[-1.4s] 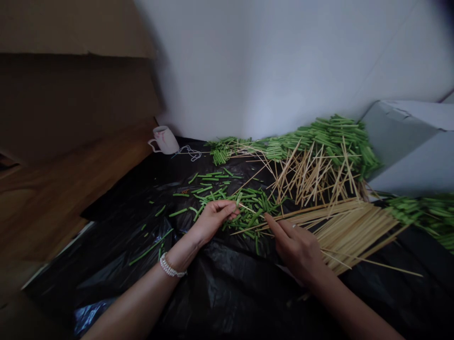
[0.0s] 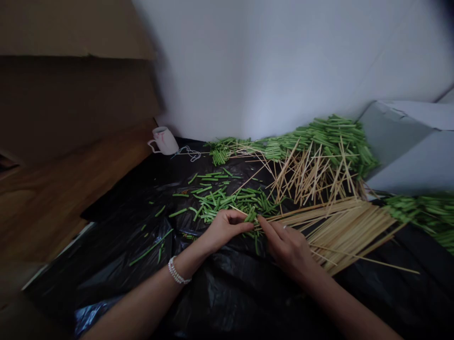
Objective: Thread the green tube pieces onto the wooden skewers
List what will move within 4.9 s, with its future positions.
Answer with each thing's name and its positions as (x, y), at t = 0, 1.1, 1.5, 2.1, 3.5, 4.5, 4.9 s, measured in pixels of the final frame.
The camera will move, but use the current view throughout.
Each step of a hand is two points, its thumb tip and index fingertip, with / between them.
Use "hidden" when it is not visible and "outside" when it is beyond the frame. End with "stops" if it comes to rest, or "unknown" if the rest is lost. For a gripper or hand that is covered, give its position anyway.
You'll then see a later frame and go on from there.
wooden skewer: (257, 220) (260, 213) (260, 213) (259, 213) (260, 216) (262, 212) (259, 215)
green tube piece: hidden hidden (229, 194) (230, 194) (241, 208) (248, 206) (246, 207)
left hand: (255, 226)/(255, 222) (227, 205)/(227, 203) (228, 197)/(230, 193) (229, 198)/(230, 197) (238, 206)/(239, 205) (225, 204)/(227, 204) (231, 201)/(232, 196)
right hand: (273, 232)/(258, 215) (279, 228)/(265, 214) stops

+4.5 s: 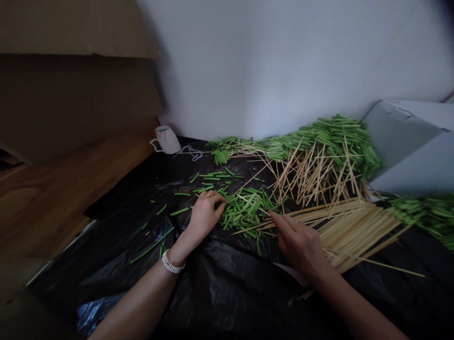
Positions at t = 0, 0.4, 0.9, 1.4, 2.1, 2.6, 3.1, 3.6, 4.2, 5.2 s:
green tube piece: hidden (231, 195) (232, 195) (242, 209) (246, 206) hidden hidden hidden hidden hidden
green tube piece: hidden hidden hidden hidden (231, 194) (233, 197) (232, 197) (234, 199) (235, 200) (238, 202)
left hand: (226, 204)/(229, 204) (234, 200)/(234, 196) (233, 201)/(234, 197) (240, 209)/(238, 207) (231, 201)/(232, 197) (234, 203)/(231, 199) (232, 203)/(230, 200) (235, 204)/(233, 202) (235, 206)/(234, 204) (238, 209)/(236, 207)
right hand: (283, 227)/(269, 214) (282, 230)/(267, 216) (281, 229)/(267, 216) (279, 230)/(265, 218) (281, 229)/(268, 216) (281, 230)/(267, 218) (280, 232)/(265, 219) stops

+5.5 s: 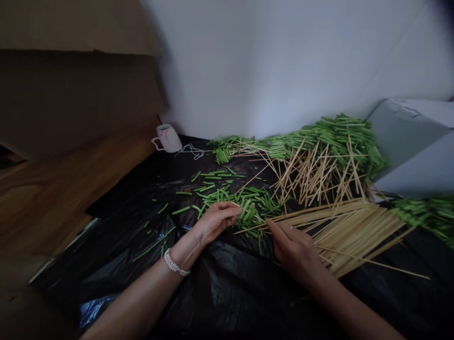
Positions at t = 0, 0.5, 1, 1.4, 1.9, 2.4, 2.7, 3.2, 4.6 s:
wooden skewer: (264, 220) (272, 210) (273, 208) (270, 211) (265, 215) stops
green tube piece: hidden hidden hidden (231, 197) (236, 193) (234, 195) (232, 193) (234, 195) (241, 200)
left hand: (242, 211)/(240, 210) (241, 205)/(240, 203) (237, 215)/(237, 213) (236, 203)/(236, 197) (237, 201)/(235, 196) (234, 200)/(233, 196) (231, 198)/(232, 195) (233, 200)/(233, 198) (241, 209)/(242, 201)
right hand: (277, 231)/(264, 222) (284, 222)/(274, 214) (285, 219)/(277, 211) (284, 224)/(274, 213) (281, 228)/(268, 217) (281, 228)/(268, 217) (281, 228)/(268, 217) (280, 228)/(268, 218) (278, 225)/(269, 217)

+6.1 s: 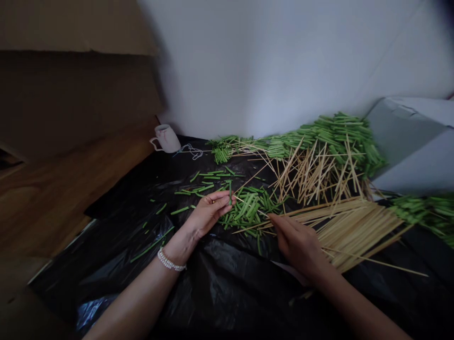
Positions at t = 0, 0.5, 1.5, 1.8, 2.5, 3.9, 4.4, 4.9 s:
wooden skewer: (264, 213) (263, 214) (262, 215) (262, 215) (263, 217) (262, 221) (272, 207) (268, 210)
green tube piece: (230, 194) (230, 193) (233, 193) (233, 193) (236, 196) (240, 206) hidden hidden
left hand: (231, 199)/(231, 193) (230, 200)/(231, 193) (233, 199)/(232, 197) (232, 201)/(232, 198) (235, 204)/(235, 202) (241, 210)/(238, 209) (229, 198)/(231, 196) (231, 209)/(238, 206)
right hand: (279, 226)/(267, 217) (279, 228)/(266, 217) (277, 227)/(264, 218) (279, 228)/(267, 217) (278, 229)/(266, 221) (271, 228)/(260, 225) (281, 216)/(274, 211) (277, 220)/(269, 213)

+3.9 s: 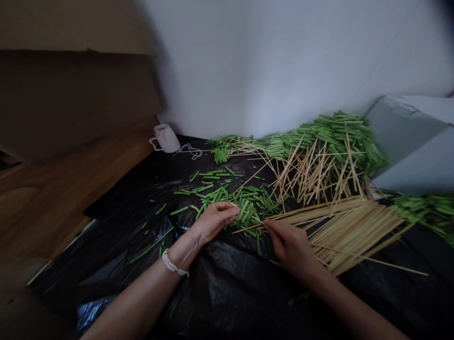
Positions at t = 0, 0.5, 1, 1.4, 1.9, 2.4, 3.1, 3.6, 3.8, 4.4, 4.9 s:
wooden skewer: (261, 221) (272, 207) (267, 210) (268, 209) (267, 210) (262, 214) stops
green tube piece: hidden hidden hidden (215, 192) (209, 182) (229, 192) (230, 195) (233, 198) (234, 195) (235, 199) (239, 200)
left hand: (241, 210)/(238, 209) (228, 198)/(230, 196) (230, 209)/(237, 206) (221, 194)/(221, 192) (214, 188)/(210, 187) (230, 199)/(229, 194) (231, 199)/(230, 196) (233, 202)/(232, 200) (232, 200)/(233, 199) (235, 204)/(234, 203) (237, 204)/(236, 204)
right hand: (270, 228)/(260, 224) (281, 216)/(274, 210) (276, 220)/(269, 213) (277, 219)/(270, 213) (276, 220)/(269, 214) (273, 224)/(265, 218) stops

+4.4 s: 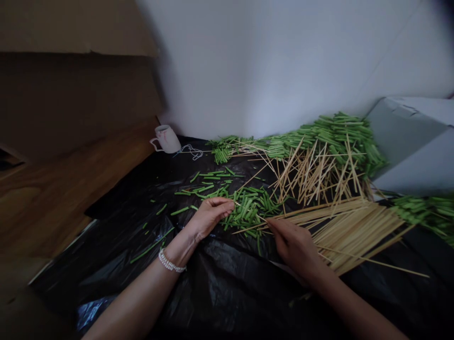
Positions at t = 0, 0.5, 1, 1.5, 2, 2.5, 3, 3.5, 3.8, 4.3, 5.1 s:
wooden skewer: (263, 218) (263, 217) (275, 206) (275, 205) (271, 208) (278, 199) (277, 203) (269, 206) (266, 209) stops
left hand: (236, 204)/(234, 203) (238, 205)/(237, 204) (242, 214)/(248, 199) (229, 199)/(232, 195) (169, 167)/(172, 161) (241, 188)/(241, 188) (248, 194)/(247, 196) (239, 193)/(238, 188) stops
right hand: (274, 229)/(263, 222) (273, 226)/(264, 220) (282, 216)/(275, 209) (281, 216)/(275, 209) (279, 217)/(273, 212) (287, 212)/(281, 204) (285, 214)/(279, 205) (281, 219)/(274, 210) (281, 222)/(271, 213) stops

